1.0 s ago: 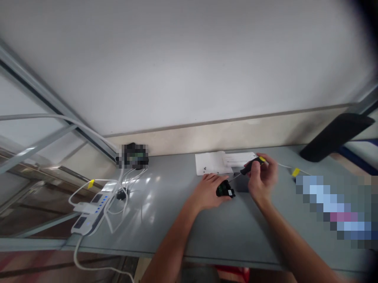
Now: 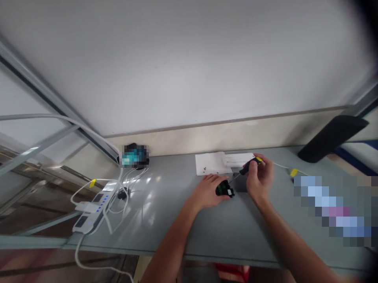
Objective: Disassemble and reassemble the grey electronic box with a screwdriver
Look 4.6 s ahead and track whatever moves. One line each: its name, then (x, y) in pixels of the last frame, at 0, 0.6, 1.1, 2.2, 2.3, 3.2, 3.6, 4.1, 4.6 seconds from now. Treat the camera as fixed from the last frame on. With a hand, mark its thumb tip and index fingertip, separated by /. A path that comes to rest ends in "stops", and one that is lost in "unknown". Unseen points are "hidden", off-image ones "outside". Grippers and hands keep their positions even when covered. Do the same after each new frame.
black and yellow screwdriver: (247, 167) (247, 167) (247, 167) (246, 167) (245, 168) (238, 170) stops
left hand: (231, 200)/(230, 179) (231, 200)/(230, 179) (231, 201)/(230, 178) (230, 201)/(230, 178) (229, 201)/(230, 178) (229, 200)/(230, 179) (230, 201)/(230, 179) (230, 200)/(229, 180) (230, 200)/(225, 190)
right hand: (251, 163)/(254, 156) (251, 163)/(255, 156) (252, 163)/(255, 156) (250, 164)/(253, 156) (249, 164)/(252, 156) (240, 166)/(241, 158) (238, 166)/(239, 159) (234, 168)/(235, 161) (239, 165)/(233, 161)

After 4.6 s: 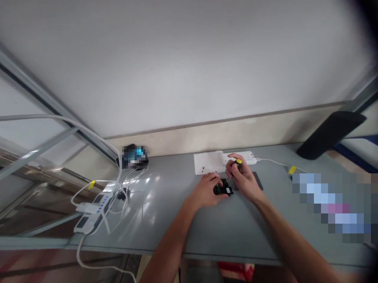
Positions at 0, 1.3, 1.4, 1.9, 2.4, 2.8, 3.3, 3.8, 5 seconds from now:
black and yellow screwdriver: (232, 169) (232, 171) (233, 173) (234, 172) (234, 171) (239, 168) (241, 167) (244, 168) (239, 167)
right hand: (235, 164)/(230, 159) (239, 162)/(233, 165) (237, 164)/(237, 168) (239, 162)/(238, 166) (241, 160)/(238, 164) (247, 157)/(238, 161) (243, 159)/(238, 163) (240, 162)/(240, 166) (245, 158)/(237, 162)

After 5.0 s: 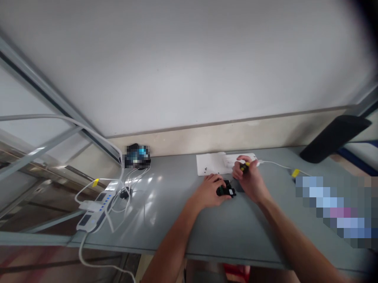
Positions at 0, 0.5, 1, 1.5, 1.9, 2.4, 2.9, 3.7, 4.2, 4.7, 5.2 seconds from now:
black and yellow screwdriver: (243, 168) (242, 168) (239, 169) (238, 169) (235, 162) (245, 164) (237, 171) (236, 165) (239, 164) (242, 166) (244, 165)
right hand: (249, 159)/(241, 163) (248, 160)/(239, 162) (246, 161)/(236, 163) (246, 161)/(236, 161) (230, 157)/(230, 161) (239, 159)/(241, 164) (237, 160)/(240, 162) (242, 155)/(235, 157) (244, 154)/(234, 154) (241, 156)/(238, 160) (239, 159)/(239, 164)

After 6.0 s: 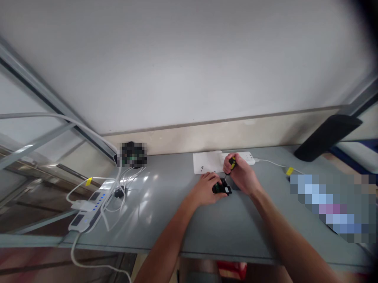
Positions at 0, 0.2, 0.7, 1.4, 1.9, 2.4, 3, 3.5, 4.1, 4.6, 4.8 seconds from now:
black and yellow screwdriver: (232, 164) (233, 171) (239, 165) (241, 161) (230, 162) (232, 161) (232, 161) (230, 163) (223, 167) stops
left hand: (227, 197)/(222, 187) (227, 197)/(221, 184) (227, 197)/(222, 187) (227, 196)/(224, 190) (204, 169)/(209, 172) (210, 173)/(212, 171) (209, 173)/(211, 173) (212, 177)/(214, 175) (204, 177)/(212, 178) stops
right hand: (237, 155)/(230, 160) (233, 159)/(236, 164) (232, 158)/(235, 162) (247, 152)/(243, 155) (232, 157)/(233, 158) (239, 153)/(235, 155) (240, 153)/(236, 156) (233, 157)/(232, 156) (224, 162)/(225, 162) stops

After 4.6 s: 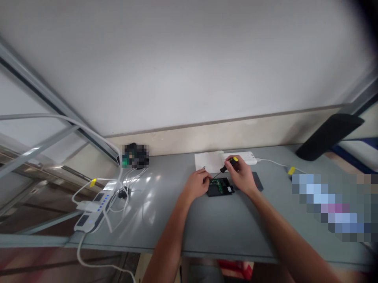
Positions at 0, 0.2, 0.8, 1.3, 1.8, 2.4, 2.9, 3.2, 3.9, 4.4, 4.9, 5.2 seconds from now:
black and yellow screwdriver: (225, 167) (225, 168) (219, 171) (212, 164) (217, 164) (214, 169) (215, 169) (220, 166) (217, 166) (220, 165) (221, 164) (231, 160)
right hand: (226, 162)/(227, 162) (225, 163)/(226, 163) (218, 168)/(218, 167) (214, 159)/(206, 156) (219, 157)/(212, 158) (217, 160)/(213, 164) (218, 159)/(215, 163) (220, 158)/(216, 162) (222, 156)/(214, 161) (224, 155)/(217, 161) (223, 156)/(217, 160) (229, 153)/(229, 159)

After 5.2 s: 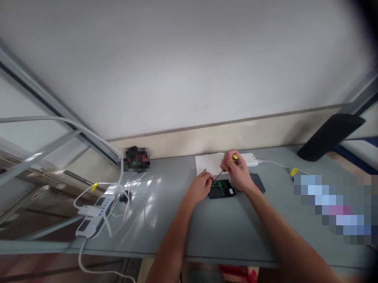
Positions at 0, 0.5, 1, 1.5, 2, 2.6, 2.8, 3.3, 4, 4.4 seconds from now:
black and yellow screwdriver: (232, 163) (238, 167) (238, 168) (228, 171) (234, 163) (236, 164) (236, 169) (235, 169) (255, 183) hidden
flat grey box cover: (257, 182) (257, 182) (257, 182) (257, 182) (257, 182) (257, 182) (257, 182) (257, 182) (245, 184) hidden
left hand: (209, 179)/(215, 182) (229, 195)/(227, 179) (233, 202)/(228, 179) (231, 199)/(228, 181) (230, 197)/(228, 183) (230, 197)/(228, 184) (230, 197)/(227, 184) (229, 198)/(227, 182) (231, 201)/(229, 182) (231, 204)/(229, 176)
right hand: (230, 155)/(230, 161) (238, 149)/(240, 163) (237, 150)/(239, 164) (227, 160)/(225, 166) (238, 154)/(232, 161) (240, 153)/(231, 161) (234, 159)/(239, 161) (229, 158)/(235, 159) (248, 188)/(241, 176) unknown

